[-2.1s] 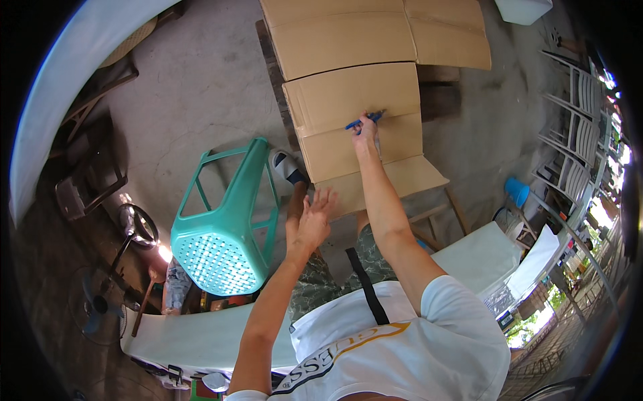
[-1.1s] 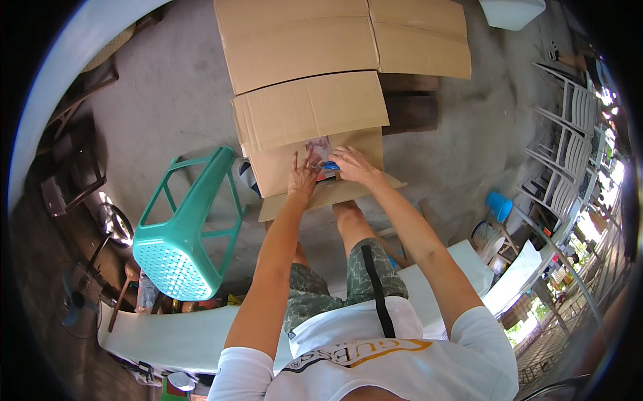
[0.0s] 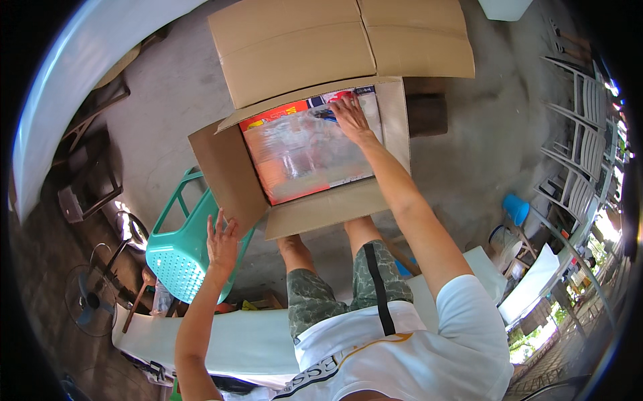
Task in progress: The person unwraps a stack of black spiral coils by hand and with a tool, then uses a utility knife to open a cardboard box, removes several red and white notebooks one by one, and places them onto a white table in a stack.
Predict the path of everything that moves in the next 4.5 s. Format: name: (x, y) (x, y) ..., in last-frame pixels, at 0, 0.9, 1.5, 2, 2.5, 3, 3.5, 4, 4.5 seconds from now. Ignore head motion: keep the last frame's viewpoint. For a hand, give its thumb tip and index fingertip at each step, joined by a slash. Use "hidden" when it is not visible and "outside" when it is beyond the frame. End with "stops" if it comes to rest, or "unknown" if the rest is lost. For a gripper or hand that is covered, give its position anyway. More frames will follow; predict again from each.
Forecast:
brown cardboard box of notebooks: (309, 152) (321, 145) stops
blue-handled cutting pliers: (327, 114) hidden outside (436, 349) (393, 356) (388, 364) stops
green plastic stool: (191, 246) (191, 246) (191, 246) (191, 246) (191, 246) (191, 246) (164, 256) (250, 261) (250, 261)
left hand: (232, 239)/(237, 223) (253, 224)/(254, 210) (249, 232)/(253, 217) (240, 225)/(252, 212) (262, 246)/(283, 231) (214, 229)/(233, 211) (166, 246)/(164, 219) (238, 241)/(255, 221) (182, 193)/(204, 170)

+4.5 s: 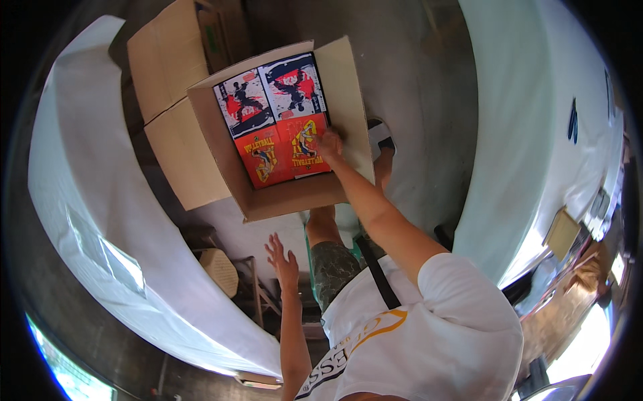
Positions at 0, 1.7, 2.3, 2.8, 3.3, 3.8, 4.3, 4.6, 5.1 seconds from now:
stack of red volleyball notebooks: (304, 144) (302, 146) (298, 148) (299, 148) (297, 151) (301, 155) (461, 243) (551, 252) (546, 229)
left hand: (289, 253)/(274, 233) (259, 247)/(248, 228) (262, 247)/(252, 229) (261, 249)/(253, 232) (263, 248)/(254, 231) (255, 232)/(246, 214) (376, 219)/(378, 193) (533, 226)/(527, 213) (534, 225)/(530, 198)
right hand: (310, 138)/(323, 130) (299, 142)/(313, 130) (298, 144)/(321, 133) (297, 141)/(311, 128) (296, 148)/(318, 134) (298, 154)/(317, 135) (456, 245)/(443, 210) (547, 250)/(543, 230) (562, 235)/(569, 236)

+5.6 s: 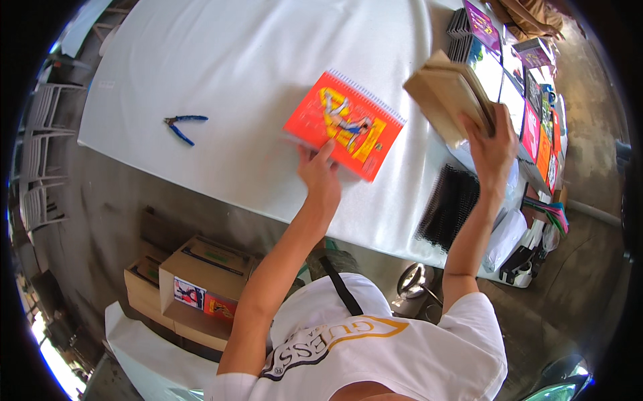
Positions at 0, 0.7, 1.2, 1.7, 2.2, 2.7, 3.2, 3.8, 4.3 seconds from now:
stack of red volleyball notebooks: (221, 308) (221, 308) (221, 308) (228, 303) (223, 308) (215, 315) (215, 324) (225, 304) (220, 309)
tan wooden slotted stand: (450, 98) (351, 176) (352, 182) stops
left hand: (334, 144)/(309, 132) (215, 226)/(198, 205) (256, 342)/(242, 341) (259, 361)/(254, 361) (252, 360)/(246, 359) (234, 343)/(232, 338) (235, 349)/(232, 348) stops
right hand: (465, 115)/(486, 108) (367, 181)/(368, 157) (217, 310)/(217, 299) (231, 301)/(234, 285) (226, 306)/(229, 292) (223, 307)/(225, 297) (219, 318)/(218, 309) (228, 301)/(228, 287) (221, 306)/(224, 294)

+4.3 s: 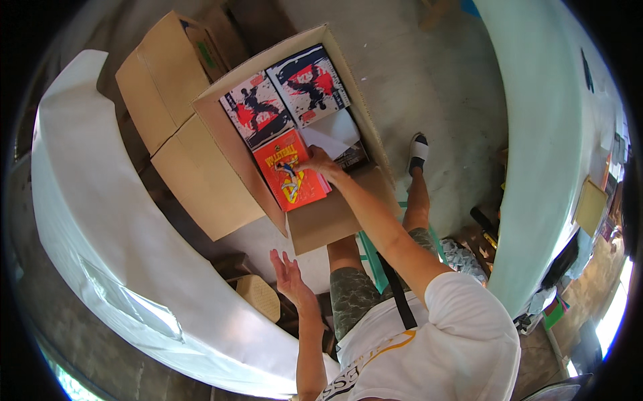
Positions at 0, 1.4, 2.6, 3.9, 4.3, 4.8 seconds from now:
stack of red volleyball notebooks: (290, 170) (606, 184) hidden (617, 192) stops
stack of white karate notebooks: (308, 85) (308, 85) (308, 85) (461, 197) (622, 219) (615, 198)
left hand: (293, 262)/(273, 253) (610, 166)/(605, 154) (323, 294)/(296, 280) (332, 197)/(373, 173) unknown
right hand: (294, 168)/(303, 155) (607, 199)/(596, 186) (323, 112)/(323, 117) (505, 216)/(485, 185) (611, 236)/(611, 219) (606, 213)/(596, 220)

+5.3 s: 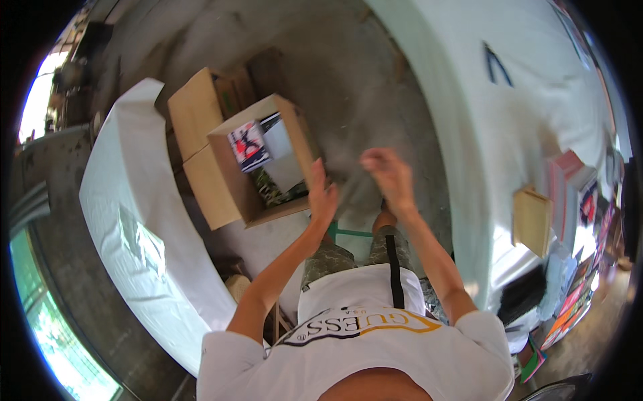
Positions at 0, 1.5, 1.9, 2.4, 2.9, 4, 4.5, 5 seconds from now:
stack of white karate notebooks: (249, 145) (248, 144) (256, 141) (251, 141) (278, 183) (492, 143) (491, 152) (491, 152)
green plastic stool: (347, 235) (347, 235) (347, 235) (347, 235) (347, 235) (347, 235) (347, 235) (310, 275)
left hand: (333, 186)/(320, 161) (253, 265)/(243, 258) (255, 263)/(245, 256) (252, 253)/(244, 244) (261, 237)/(268, 203) (451, 67)/(458, 69) (415, 34)/(423, 21) (343, 16)/(353, 5)
right hand: (367, 162)/(369, 157) (250, 144)/(263, 143) (259, 144)/(274, 138) (253, 140)/(260, 135) (287, 199)/(295, 186) (480, 205)/(477, 183) (332, 259)/(331, 258) (312, 256)/(324, 258)

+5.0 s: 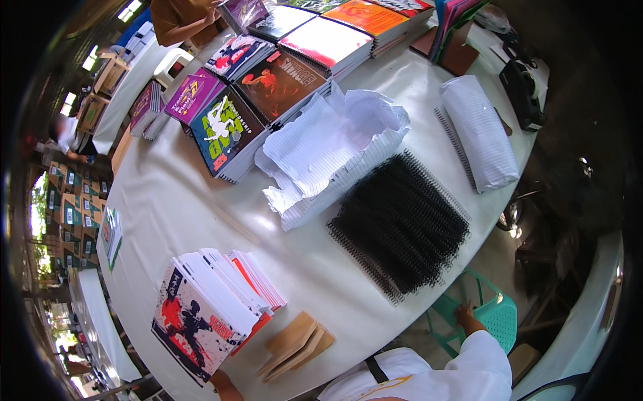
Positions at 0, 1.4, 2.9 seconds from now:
stack of red volleyball notebooks: (261, 291) hidden (260, 274)
stack of red volleyball notebooks: (250, 295) (250, 295) (249, 272)
stack of white karate notebooks: (229, 296) hidden (238, 266)
stack of white karate notebooks: (201, 319) (201, 319) (200, 279)
green plastic stool: (480, 316) hidden (350, 362)
left hand: (200, 358)/(191, 349) (230, 372)/(212, 372) (250, 305)/(228, 300)
right hand: (456, 324)/(457, 310) (398, 310)/(399, 305) (287, 278)/(277, 267)

